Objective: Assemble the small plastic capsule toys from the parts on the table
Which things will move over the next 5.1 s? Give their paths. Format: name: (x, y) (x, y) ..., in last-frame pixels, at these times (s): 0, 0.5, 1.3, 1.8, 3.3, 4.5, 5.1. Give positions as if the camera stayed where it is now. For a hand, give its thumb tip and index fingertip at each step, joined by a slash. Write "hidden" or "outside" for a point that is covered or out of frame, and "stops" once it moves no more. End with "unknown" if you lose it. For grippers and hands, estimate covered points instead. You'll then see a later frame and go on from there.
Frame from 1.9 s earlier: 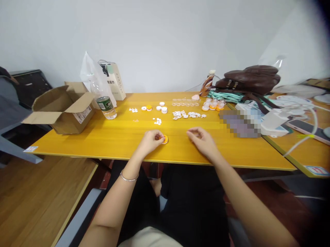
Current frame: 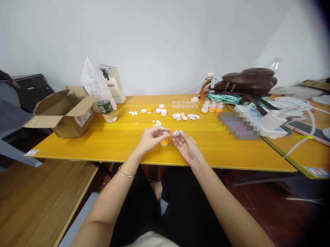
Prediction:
white printed figure piece: (177, 133) (173, 137) (171, 139) (167, 142) (174, 139) (172, 140) (169, 142)
white printed figure piece: (166, 133) (167, 137) (168, 139) (166, 143) (171, 139) (171, 115) hidden
left hand: (169, 135)/(169, 131) (167, 140)/(170, 135) (169, 142)/(172, 135) (165, 146)/(169, 140) (170, 141)/(173, 140) (171, 117)/(169, 117) (157, 139)/(155, 136)
right hand: (180, 130)/(179, 132) (176, 136)/(175, 137) (175, 137)/(175, 138) (171, 142)/(169, 140) (178, 138)/(176, 138) (175, 141)/(175, 137) (171, 144)/(171, 140)

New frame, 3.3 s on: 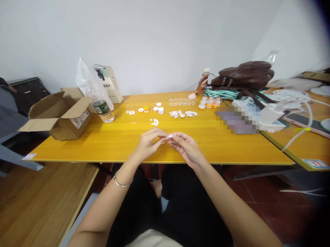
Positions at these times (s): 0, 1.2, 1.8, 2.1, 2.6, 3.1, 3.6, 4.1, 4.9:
white printed figure piece: (170, 137) (169, 138) (165, 140) (165, 140) (165, 140) (165, 143) stops
white printed figure piece: (168, 137) (167, 113) hidden hidden hidden hidden hidden hidden hidden
white printed figure piece: hidden hidden (153, 137) (153, 137) (152, 136) (163, 143) stops
left hand: (166, 139)/(169, 138) (168, 115)/(166, 115) (154, 138)/(152, 135) (154, 140)/(154, 135) (154, 140)/(154, 134) (161, 145)/(166, 139) (161, 145)/(164, 140) (162, 147)/(165, 142) (162, 148)/(165, 145)
right hand: (174, 136)/(173, 136) (171, 139)/(171, 135) (168, 142)/(168, 138) (166, 143)/(166, 138) (166, 143)/(167, 138) (166, 145)/(165, 139) (166, 144)/(164, 139) (164, 145)/(166, 141) (164, 145)/(175, 140)

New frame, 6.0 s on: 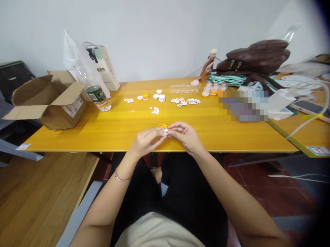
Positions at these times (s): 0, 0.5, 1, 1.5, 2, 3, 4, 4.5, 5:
orange and white toy base: (162, 127) (162, 127) (162, 127) (162, 127) (163, 128) (165, 129) (167, 129) (171, 123) (172, 122)
white printed figure piece: (165, 132) (165, 131) (166, 131) (168, 132) (165, 128) (164, 124) (167, 125) (170, 121) (170, 122)
white printed figure piece: (164, 132) (165, 131) (165, 131) (167, 132) (165, 128) (164, 124) (167, 125) (170, 121) (170, 122)
left hand: (162, 138)/(166, 134) (163, 137)/(165, 130) (163, 136)/(165, 132) (163, 137)/(166, 133) (163, 129)/(166, 123) (164, 125)/(164, 124) (167, 128)/(168, 126) (168, 90)/(169, 84) (173, 89)/(175, 85)
right hand: (168, 132)/(170, 129) (169, 131)/(171, 128) (168, 133)/(172, 128) (165, 135)/(166, 132) (168, 132)/(167, 127) (165, 133)/(167, 123) (165, 132)/(165, 127) (169, 128)/(168, 122) (170, 129)/(170, 122)

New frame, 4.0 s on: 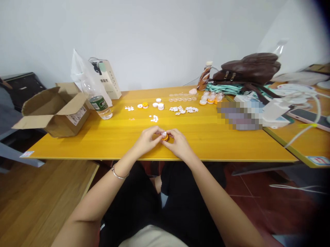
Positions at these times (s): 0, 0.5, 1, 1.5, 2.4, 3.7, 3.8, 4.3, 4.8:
clear plastic dome: (171, 99) (171, 99) (172, 99) (167, 99) (163, 125) (164, 127) (164, 128) (164, 131) (162, 134)
left hand: (165, 137)/(165, 135) (166, 100)/(168, 94) (172, 98)/(173, 95) (167, 99)/(167, 94) (166, 129)/(166, 121) (166, 131)/(166, 126) (168, 132)/(164, 127) (164, 133)/(162, 128) (165, 136)/(162, 129)
right hand: (163, 140)/(163, 136) (167, 137)/(166, 131) (168, 137)/(168, 131) (166, 139)/(166, 131) (165, 140)/(167, 131) (165, 139)/(168, 132) (165, 140)/(169, 132) (163, 144)/(166, 135) (162, 145)/(167, 136)

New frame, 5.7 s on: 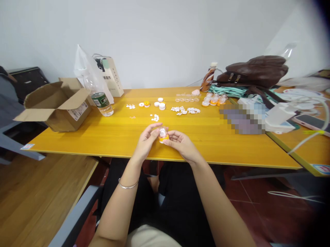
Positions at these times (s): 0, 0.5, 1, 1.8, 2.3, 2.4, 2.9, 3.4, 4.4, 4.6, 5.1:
left hand: (160, 130)/(163, 125) (162, 134)/(163, 128) (165, 133)/(161, 129) (163, 132)/(163, 124) (161, 132)/(162, 125) (162, 133)/(161, 127) (161, 133)/(162, 121) (160, 131)/(165, 124) (152, 127)/(162, 122) (154, 128)/(162, 119) (156, 130)/(160, 128)
right hand: (163, 142)/(164, 136) (162, 145)/(164, 137) (162, 142)/(168, 135) (163, 142)/(165, 136) (163, 143)/(165, 135) (163, 144)/(164, 136) (163, 144)/(165, 135) (162, 142)/(163, 135) (162, 138)/(159, 135) stops

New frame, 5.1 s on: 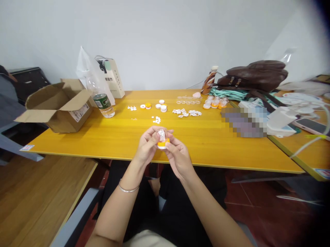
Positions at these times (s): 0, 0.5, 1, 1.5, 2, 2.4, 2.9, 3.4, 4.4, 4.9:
orange and white toy base: (163, 144) (165, 145) (165, 146) (165, 145) (163, 144) (167, 142) (169, 144) (165, 148) (167, 139) (215, 111)
left hand: (160, 134)/(164, 131) (159, 133)/(161, 120) (156, 135)/(164, 122) (162, 136)/(165, 129) (158, 142)/(168, 137) (164, 142)/(169, 137) (168, 143)/(172, 138) (163, 144)/(171, 139) (165, 143)/(168, 129) (170, 150)/(170, 133)
right hand: (164, 143)/(164, 136) (167, 143)/(165, 136) (165, 145)/(164, 136) (164, 145)/(165, 136) (164, 145)/(170, 136) (171, 142)/(168, 144) (173, 143)/(170, 145) (171, 143)/(166, 142) (163, 141)/(164, 135) (206, 111)/(208, 113)

